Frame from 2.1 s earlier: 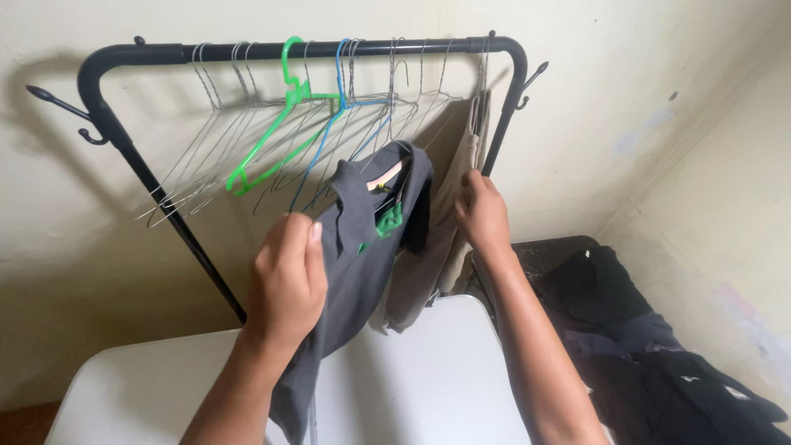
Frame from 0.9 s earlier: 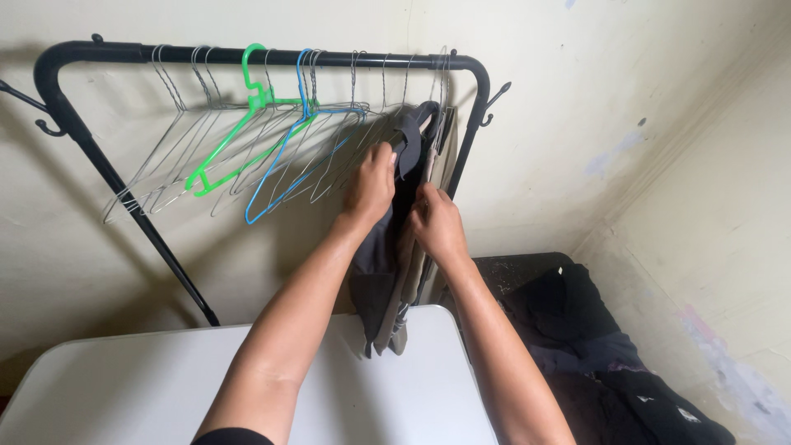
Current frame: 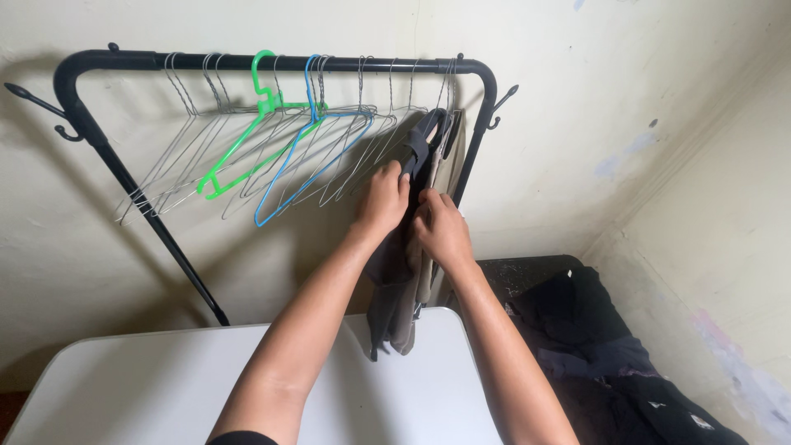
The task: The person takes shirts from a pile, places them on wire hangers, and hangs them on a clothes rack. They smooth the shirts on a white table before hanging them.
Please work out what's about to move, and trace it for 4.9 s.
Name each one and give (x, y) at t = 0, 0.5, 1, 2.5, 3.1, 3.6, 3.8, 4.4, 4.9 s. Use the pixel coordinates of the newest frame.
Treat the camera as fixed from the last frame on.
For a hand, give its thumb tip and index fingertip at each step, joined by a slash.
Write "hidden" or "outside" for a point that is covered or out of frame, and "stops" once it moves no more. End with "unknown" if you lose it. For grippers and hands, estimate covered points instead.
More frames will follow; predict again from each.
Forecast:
gray polo shirt on a wire hanger: (395, 241) (381, 233) stops
black TPS 047 shirt: (667, 417) (667, 417) (667, 417) outside outside outside outside (129, 406) (178, 408)
left hand: (406, 174)/(397, 177) (359, 240)/(350, 229) outside outside outside/(491, 435) outside/(358, 426) (344, 444)/(335, 413) outside outside
right hand: (421, 216)/(422, 193) (410, 250)/(424, 202) outside/(453, 433) outside (547, 440)/(548, 433) (420, 416)/(425, 405) (303, 440)/(312, 427) (308, 334)/(298, 325) (358, 425)/(348, 418)

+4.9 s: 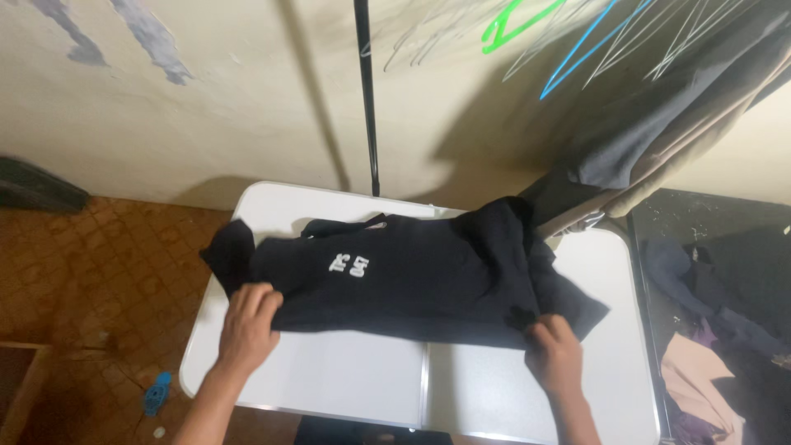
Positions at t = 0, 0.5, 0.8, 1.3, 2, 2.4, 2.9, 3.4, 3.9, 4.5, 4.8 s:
black TPS 047 shirt: (408, 278) (405, 322) (403, 377) (399, 426) (405, 437) (418, 393) (418, 385) (411, 375) (409, 383) (410, 391) (412, 400)
left hand: (269, 320)/(279, 298) (299, 372)/(312, 358) (289, 411)/(301, 390) outside/(294, 442) (306, 406)/(292, 388) (358, 370)/(338, 339) (348, 356)/(326, 329) (344, 350)/(321, 325) (340, 351)/(318, 324) (338, 352)/(316, 325) (347, 357)/(329, 329)
right hand: (539, 340)/(532, 331) (493, 398)/(491, 379) (506, 429)/(504, 415) outside/(507, 443) outside/(494, 437) (415, 396)/(419, 370) (522, 366)/(518, 355) (548, 340)/(555, 345) (559, 367)/(567, 359) (563, 400)/(569, 403) (487, 414)/(488, 409)

